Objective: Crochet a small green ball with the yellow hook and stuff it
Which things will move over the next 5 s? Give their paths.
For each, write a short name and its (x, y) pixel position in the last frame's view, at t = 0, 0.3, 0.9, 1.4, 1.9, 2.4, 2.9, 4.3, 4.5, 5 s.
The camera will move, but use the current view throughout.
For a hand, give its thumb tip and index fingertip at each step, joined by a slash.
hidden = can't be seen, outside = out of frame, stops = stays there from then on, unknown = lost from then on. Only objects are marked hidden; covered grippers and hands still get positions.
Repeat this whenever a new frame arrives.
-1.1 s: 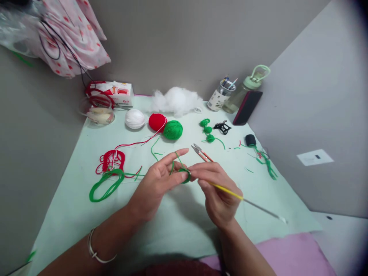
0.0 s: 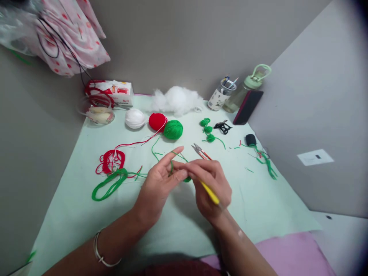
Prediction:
yellow-handled crochet hook: (209, 192) (220, 167) (222, 171) (225, 159) (237, 169) (239, 191) (201, 212) (225, 162) (227, 161) (206, 217)
small green crochet piece: (187, 178) (188, 176) (194, 178) (189, 175) (183, 174) (183, 171) (187, 172) (189, 180) (188, 180) (186, 170)
left hand: (190, 164)/(184, 145) (190, 166)/(191, 153) (196, 175)/(181, 143) (193, 174)/(183, 143) (189, 172)/(181, 144) (187, 170)/(179, 144) (194, 175)/(184, 148) (191, 173)/(195, 156) (189, 174)/(195, 156) (188, 172)/(185, 149)
right hand: (195, 172)/(188, 167) (209, 164)/(200, 164) (201, 169)/(193, 167) (215, 159)/(205, 165) (217, 169)/(205, 171) (210, 181)/(199, 179) (193, 181)/(181, 180) (215, 163)/(205, 167) (218, 161)/(207, 167) (192, 183)/(182, 179)

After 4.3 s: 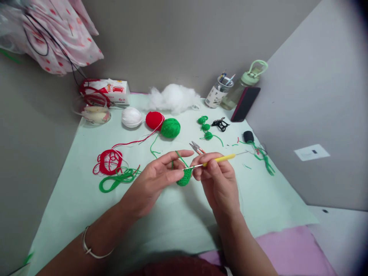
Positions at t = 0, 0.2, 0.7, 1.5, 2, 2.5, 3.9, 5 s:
yellow-handled crochet hook: (220, 159) (223, 157) (203, 214) (201, 200) (221, 162) (227, 159) (222, 164) (229, 163)
small green crochet piece: (185, 177) (184, 178) (183, 168) (181, 173) (189, 179) (181, 175) stops
left hand: (186, 170)/(191, 154) (185, 172)/(191, 153) (185, 169)/(182, 147) (187, 168)/(186, 148) (190, 176)/(194, 154) (190, 178)/(190, 153) (184, 166)/(191, 152) (187, 177)/(187, 146)
right hand: (210, 159)/(201, 164) (213, 157)/(203, 164) (189, 180)/(178, 177) (189, 175)/(182, 169) (205, 161)/(196, 164) (214, 161)/(202, 166) (208, 163)/(198, 164) (215, 164)/(203, 168)

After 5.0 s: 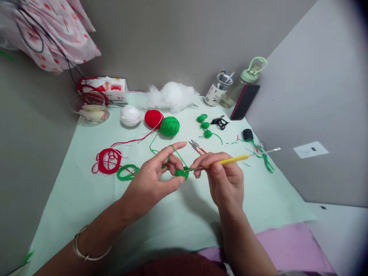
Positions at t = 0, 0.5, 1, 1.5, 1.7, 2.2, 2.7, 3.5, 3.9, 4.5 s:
yellow-handled crochet hook: (228, 160) (230, 185) (208, 209) (202, 210) (199, 211) (225, 171) (219, 162) (221, 165) (220, 155) (231, 165)
small green crochet piece: (182, 174) (178, 169) (176, 167) (177, 165) (184, 165) (178, 174) (177, 170) (187, 172) (183, 173) (179, 171)
left hand: (186, 175)/(186, 144) (178, 171)/(183, 144) (174, 168)/(181, 146) (179, 168)/(180, 145) (185, 164)/(182, 143) (181, 170)/(182, 144) (185, 170)/(180, 141) (188, 170)/(186, 145) (188, 173)/(185, 144) (182, 172)/(185, 145)
right hand: (213, 162)/(202, 166) (201, 178)/(189, 175) (187, 180)/(175, 180) unknown

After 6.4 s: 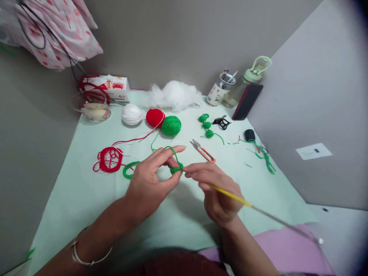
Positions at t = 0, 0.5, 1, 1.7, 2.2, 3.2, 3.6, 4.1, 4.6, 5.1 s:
yellow-handled crochet hook: (230, 195) (223, 179) (217, 202) (228, 166) (221, 163) (218, 175) (228, 152) (210, 141) (171, 174) (171, 176)
small green crochet piece: (177, 168) (174, 165) (185, 166) (180, 176) (184, 174) (191, 180) (194, 190) (163, 178) (170, 183) (169, 182)
loose coil of green yarn: (131, 170) (131, 170) (131, 170) (131, 170) (131, 170) (131, 170) (154, 188) (158, 202) (157, 200) (156, 198)
left hand: (175, 168)/(185, 148) (171, 165)/(184, 147) (185, 165)/(181, 143) (185, 173)/(188, 150) (186, 172)/(185, 143) (196, 176)/(183, 170) (202, 192)/(203, 186) (167, 176)/(167, 172) (177, 177)/(174, 177) unknown
right hand: (202, 183)/(189, 180) (196, 175)/(186, 175) (190, 176)/(184, 169) (213, 166)/(204, 166) (207, 163)/(198, 163) (194, 165)/(187, 164) (213, 148)/(207, 146) (208, 145)/(204, 150) (168, 175)/(172, 175) (179, 166)/(177, 170)

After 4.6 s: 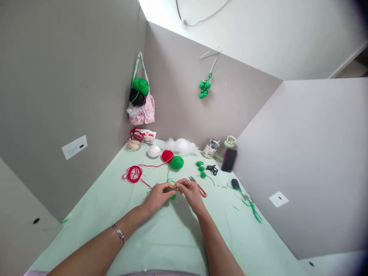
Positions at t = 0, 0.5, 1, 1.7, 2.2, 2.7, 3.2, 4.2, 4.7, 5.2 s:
yellow-handled crochet hook: (175, 187) (176, 187) (177, 188) (177, 190) (181, 188) (180, 186) (187, 190) (181, 190) stops
small green crochet piece: (173, 195) (172, 195) (171, 194) (169, 194) (174, 197) (169, 195) (169, 195) (166, 198) stops
right hand: (174, 184)/(176, 188) (183, 176)/(179, 186) (177, 182)/(179, 189) (174, 190)/(173, 191) (178, 188)/(180, 191) (177, 191)/(176, 194) (188, 179)/(184, 180) (182, 183)/(178, 184) (184, 183)/(183, 184) unknown

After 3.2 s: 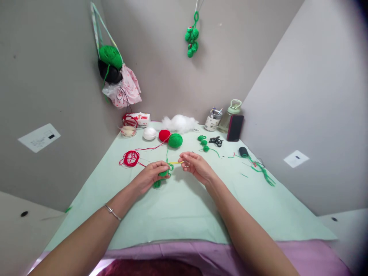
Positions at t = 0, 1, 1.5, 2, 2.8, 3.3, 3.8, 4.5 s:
yellow-handled crochet hook: (174, 163) (167, 164) (168, 164) (168, 165) (166, 165) stops
left hand: (171, 167)/(168, 170) (171, 166)/(167, 169) (172, 168)/(168, 172) (171, 165)/(169, 171) (171, 166)/(168, 168) (168, 164)/(166, 168) (162, 157)/(160, 160) (163, 158)/(162, 160)
right hand: (183, 154)/(181, 156) (174, 158)/(174, 161) (177, 158)/(179, 160) unknown

